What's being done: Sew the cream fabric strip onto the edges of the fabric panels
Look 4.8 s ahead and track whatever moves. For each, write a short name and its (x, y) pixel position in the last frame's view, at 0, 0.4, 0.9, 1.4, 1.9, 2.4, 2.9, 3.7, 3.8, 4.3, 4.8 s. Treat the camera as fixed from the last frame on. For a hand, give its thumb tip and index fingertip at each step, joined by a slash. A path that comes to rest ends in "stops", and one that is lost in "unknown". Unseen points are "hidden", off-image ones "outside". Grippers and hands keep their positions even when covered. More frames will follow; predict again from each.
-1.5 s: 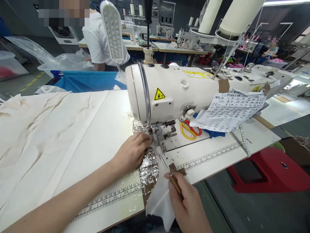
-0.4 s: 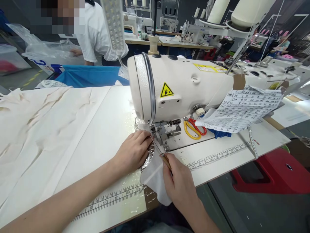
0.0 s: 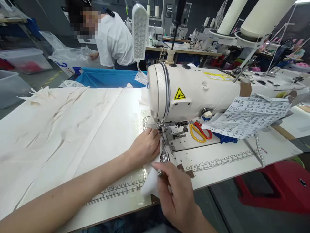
wooden-handled awl: (159, 172) (175, 159) (166, 146) (165, 145) (167, 144) (166, 144) (166, 144) (183, 192) (184, 191) (181, 185) (175, 174)
sheer cream fabric panel: (153, 176) (162, 161) (158, 157) (157, 157) (158, 155) (158, 155) (157, 155) (166, 176) (167, 177) (167, 177) (167, 173)
left hand: (158, 140)/(159, 140) (158, 133)/(159, 137) (159, 132)/(158, 136) (159, 133)/(159, 135) (159, 132)/(155, 136) (159, 134)/(157, 134) (157, 133)/(156, 135) (160, 148)/(163, 139) (160, 150)/(163, 139) (162, 152)/(163, 139) (162, 157)/(165, 143)
right hand: (161, 179)/(152, 168) (175, 164)/(172, 153) (171, 154)/(167, 147) (169, 153)/(166, 146) (171, 154)/(167, 146) (170, 154)/(167, 145) (169, 154)/(167, 145) (186, 200)/(178, 183) (186, 199)/(179, 180) (187, 191)/(176, 179) (182, 180)/(172, 172)

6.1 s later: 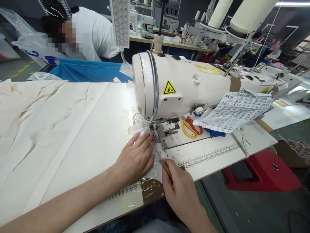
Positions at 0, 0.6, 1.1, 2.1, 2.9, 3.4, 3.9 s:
wooden-handled awl: (164, 164) (182, 164) (182, 165) (160, 168) (155, 166) (148, 171) (139, 177)
sheer cream fabric panel: (154, 159) (143, 136) (139, 130) (135, 121) (134, 115) (109, 119) (109, 119)
sheer cream fabric panel: hidden hidden hidden hidden hidden (14, 151) outside
left hand: (153, 152)/(155, 142) (152, 153)/(156, 141) (148, 154)/(156, 142) (151, 147)/(152, 137) (146, 141)/(150, 132) (40, 174)/(58, 157) outside
right hand: (167, 168)/(160, 163) (178, 166)/(173, 162) (178, 166)/(173, 162) (156, 164)/(150, 157) (151, 160)/(147, 151) unknown

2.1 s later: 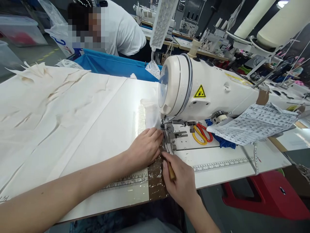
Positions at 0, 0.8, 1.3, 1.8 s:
wooden-handled awl: (170, 168) (165, 164) (159, 168) (151, 172)
sheer cream fabric panel: (152, 118) (151, 111) (134, 112) (134, 112)
sheer cream fabric panel: hidden hidden (48, 127) outside
left hand: (161, 145)/(163, 136) (157, 139)/(161, 131) (66, 152)/(81, 140) outside
right hand: (166, 163)/(161, 155) (162, 158)/(158, 149) unknown

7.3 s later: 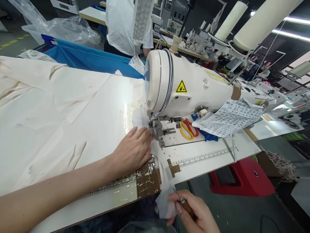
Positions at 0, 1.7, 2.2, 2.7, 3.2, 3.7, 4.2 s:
wooden-handled awl: (184, 203) hidden hidden (152, 196) (158, 146) (158, 143) (156, 139)
sheer cream fabric panel: (157, 155) (151, 162) (152, 158) (147, 151) (147, 140) (146, 138) (148, 141)
left hand: (151, 146)/(152, 137) (149, 147)/(153, 138) (149, 145)/(153, 136) (145, 129)/(148, 132) (150, 130)/(148, 131) (150, 130)/(148, 131) (149, 130)/(147, 128)

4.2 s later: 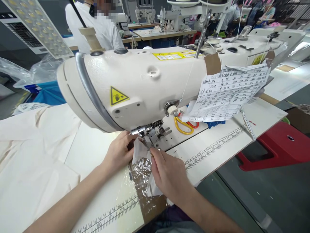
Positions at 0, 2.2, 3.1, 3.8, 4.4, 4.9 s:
wooden-handled awl: (149, 150) hidden (164, 176) (157, 165) (111, 230) (150, 154)
sheer cream fabric panel: (140, 154) (164, 203) (153, 193) (147, 183) (130, 192) (141, 167)
left hand: (139, 142)/(139, 139) (136, 152)/(145, 142) (135, 152)/(144, 147) (137, 152)/(142, 143) (137, 144)/(140, 147) (138, 139)/(139, 141)

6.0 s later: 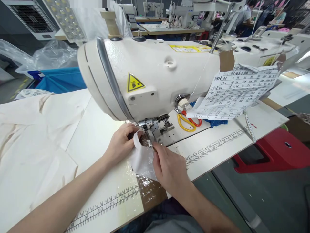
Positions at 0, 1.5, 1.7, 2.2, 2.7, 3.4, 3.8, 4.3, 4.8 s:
wooden-handled awl: (152, 146) (173, 189) (174, 190) (169, 181) (164, 171) (156, 160) (156, 164) (174, 165) (177, 166)
sheer cream fabric panel: (143, 159) (154, 182) (156, 184) (156, 177) (157, 175) (151, 166) (145, 165) (148, 156) (137, 136)
left hand: (143, 131)/(142, 134) (145, 144)/(148, 139) (145, 149)/(149, 138) (146, 150)/(148, 136) (147, 156)/(150, 140) (144, 151)/(147, 137) (140, 147)/(146, 138) (147, 153)/(150, 141) (147, 157)/(151, 143)
right hand: (158, 153)/(153, 145) (176, 194)/(168, 185) (180, 196)/(169, 185) (176, 188)/(164, 176) (170, 176)/(160, 167) (161, 165)/(153, 158) (157, 169)/(151, 160) (174, 170)/(166, 164) (175, 170)/(168, 163)

